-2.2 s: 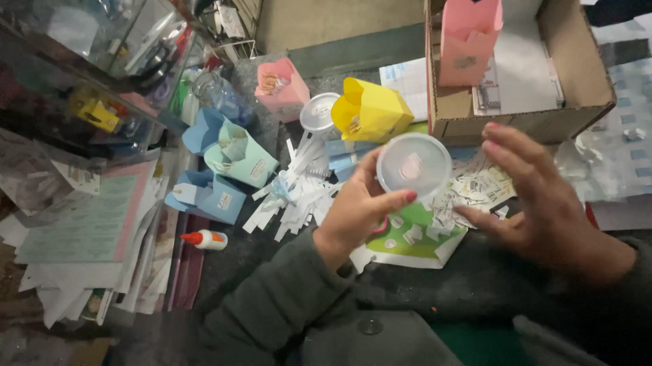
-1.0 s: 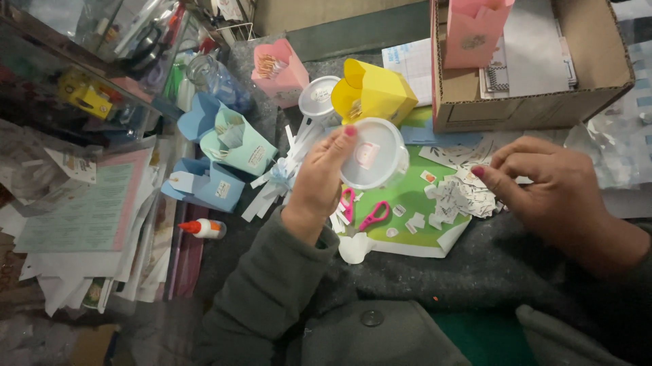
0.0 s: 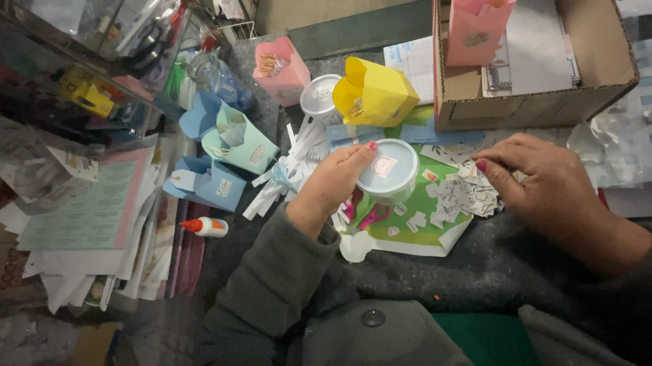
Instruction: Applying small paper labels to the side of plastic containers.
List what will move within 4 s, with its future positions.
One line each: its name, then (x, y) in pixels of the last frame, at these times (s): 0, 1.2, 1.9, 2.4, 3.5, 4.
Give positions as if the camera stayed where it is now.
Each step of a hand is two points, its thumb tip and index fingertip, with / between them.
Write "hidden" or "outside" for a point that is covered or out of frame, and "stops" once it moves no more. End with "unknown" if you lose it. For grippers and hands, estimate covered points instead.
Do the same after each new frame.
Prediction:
clear lidded plastic container with rainbow sticker: (387, 171) (399, 181) (413, 186) (420, 191) (423, 186) (425, 187)
left hand: (371, 147)/(383, 166) (389, 159)/(390, 159) (402, 168)/(401, 159) (408, 177)/(402, 161) (416, 173)/(420, 159) (418, 174)/(421, 159)
right hand: (483, 170)/(481, 164) (467, 185)/(485, 181) (455, 229)/(425, 190) (448, 248)/(413, 202) (447, 240)/(428, 194) (449, 248)/(425, 209)

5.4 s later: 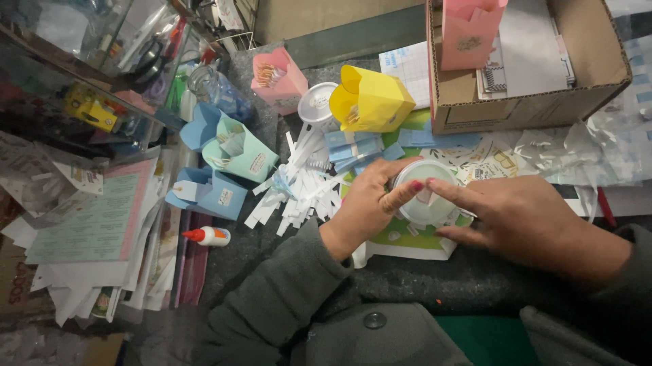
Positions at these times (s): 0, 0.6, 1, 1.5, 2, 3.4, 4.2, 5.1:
clear lidded plastic container with rainbow sticker: (426, 191) (424, 190) (425, 189) (427, 193) (423, 187) (578, 69) (506, 62) (483, 76)
left hand: (422, 187)/(424, 163) (419, 183)/(421, 162) (419, 183)/(421, 161) (421, 188)/(422, 163) (413, 178)/(421, 159) (411, 186)/(416, 170) (409, 191)/(413, 180) (410, 196)/(420, 186)
right hand: (442, 238)/(422, 177) (446, 242)/(431, 191) (444, 253)/(422, 208) (438, 246)/(410, 193) (441, 226)/(446, 154) (520, 148)/(569, 51) (502, 89)/(530, 33) (486, 93)/(518, 55)

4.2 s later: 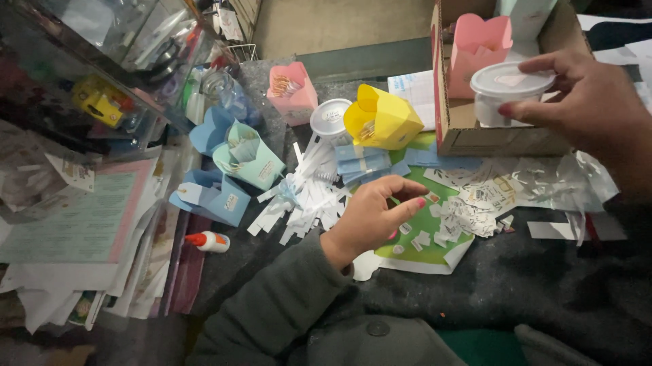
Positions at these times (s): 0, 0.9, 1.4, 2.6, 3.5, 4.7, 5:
clear lidded plastic container with rainbow sticker: (509, 94) (484, 105) (483, 100) (439, 154) (417, 170) (420, 182) (420, 183)
left hand: (422, 204)/(425, 195) (423, 209)/(431, 200) (424, 212)/(430, 201) (423, 217)/(410, 154) (434, 211)/(390, 161) (408, 212)/(408, 169) (412, 213)/(408, 169)
right hand: (506, 118)/(531, 71) (487, 120)/(514, 89) (500, 112)/(516, 97) (484, 162)/(486, 145) (441, 199)/(444, 173) (517, 158)/(515, 150) (503, 188)/(513, 183)

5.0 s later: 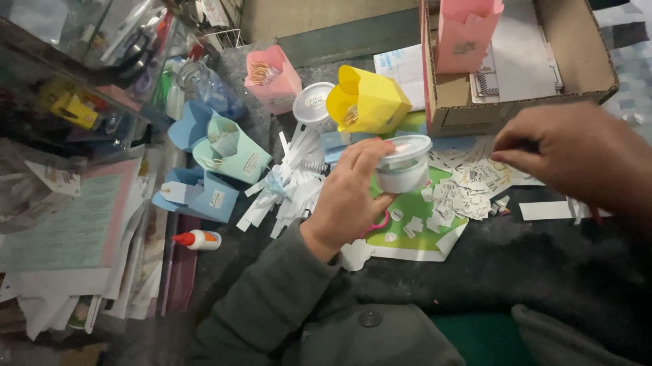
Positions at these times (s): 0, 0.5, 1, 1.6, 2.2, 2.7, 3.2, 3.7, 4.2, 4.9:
clear lidded plastic container with rainbow sticker: (403, 163) (401, 167) (400, 168) (401, 168) (401, 169) (412, 171) (410, 187) stops
small printed label: hidden hidden (470, 171) (461, 173) (456, 166) (455, 164) (459, 165) (463, 159) stops
left hand: (398, 195)/(390, 149) (395, 199)/(389, 150) (395, 200)/(389, 153) (391, 201)/(390, 153) (389, 201)/(390, 153) (397, 205)/(406, 162) (423, 231)/(411, 185) (345, 153)/(349, 142) (363, 170)/(358, 153) (351, 157)/(354, 152)
right hand: (492, 163)/(503, 157) (467, 192)/(474, 165) (476, 181)/(482, 178) (467, 178)/(461, 166) (471, 169)/(463, 162) (464, 172)/(468, 166) (462, 173)/(466, 166) (471, 164)/(472, 155) stops

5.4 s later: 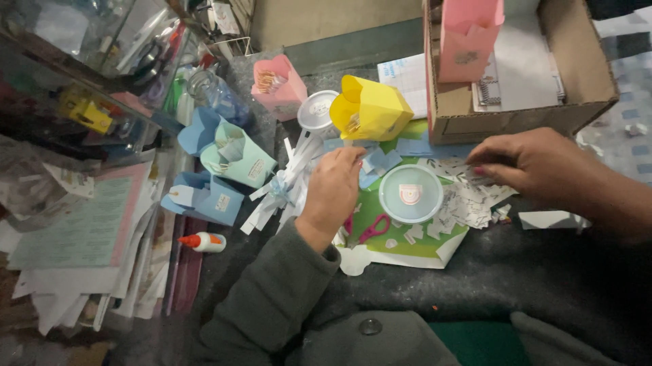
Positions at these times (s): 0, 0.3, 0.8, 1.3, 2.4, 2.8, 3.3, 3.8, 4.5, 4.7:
clear lidded plastic container with rainbow sticker: (411, 193) (411, 193) (411, 193) (411, 193) (411, 193) (415, 194) (401, 175) (375, 162) (389, 174) (401, 182)
left hand: (359, 162)/(362, 153) (352, 158)/(355, 152) (361, 166)/(362, 160) (381, 192)/(366, 177) (397, 189)/(394, 179) (418, 230)/(414, 165) (402, 208)/(391, 152) (382, 191)/(359, 136) (398, 202)/(375, 146) (400, 216)/(390, 154)
right hand: (475, 174)/(473, 167) (470, 175)/(467, 164) (470, 174)/(465, 164) (474, 177)/(470, 164) (461, 180)/(459, 176) (465, 174)/(461, 172) (475, 168)/(475, 163) (478, 174)/(473, 165) (452, 214)/(423, 213) (479, 188)/(448, 175)

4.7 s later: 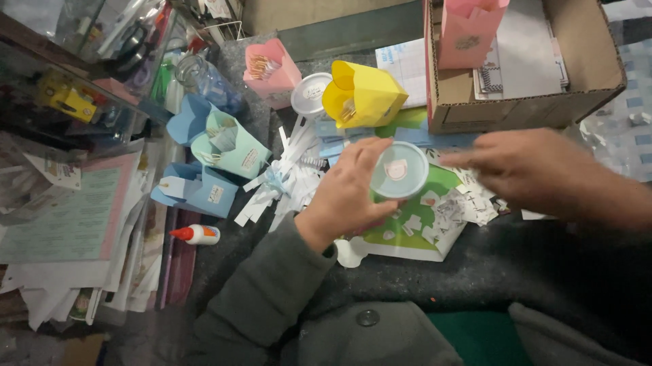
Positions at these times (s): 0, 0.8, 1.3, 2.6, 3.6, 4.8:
small printed label: hidden (487, 155) (486, 156) (486, 156) (479, 161) (500, 148)
white rounded paper cutout: (351, 252) (351, 252) (351, 252) hidden hidden (392, 184)
left hand: (397, 205)/(387, 140) (392, 200)/(385, 191) (377, 223)/(363, 215) (391, 239)/(386, 232) (379, 253)/(369, 230) (414, 192)/(408, 188)
right hand: (478, 176)/(446, 162) (497, 167)/(492, 155) (504, 169)/(493, 158) (496, 167)/(494, 156) (493, 174)/(485, 162) (507, 150)/(502, 139)

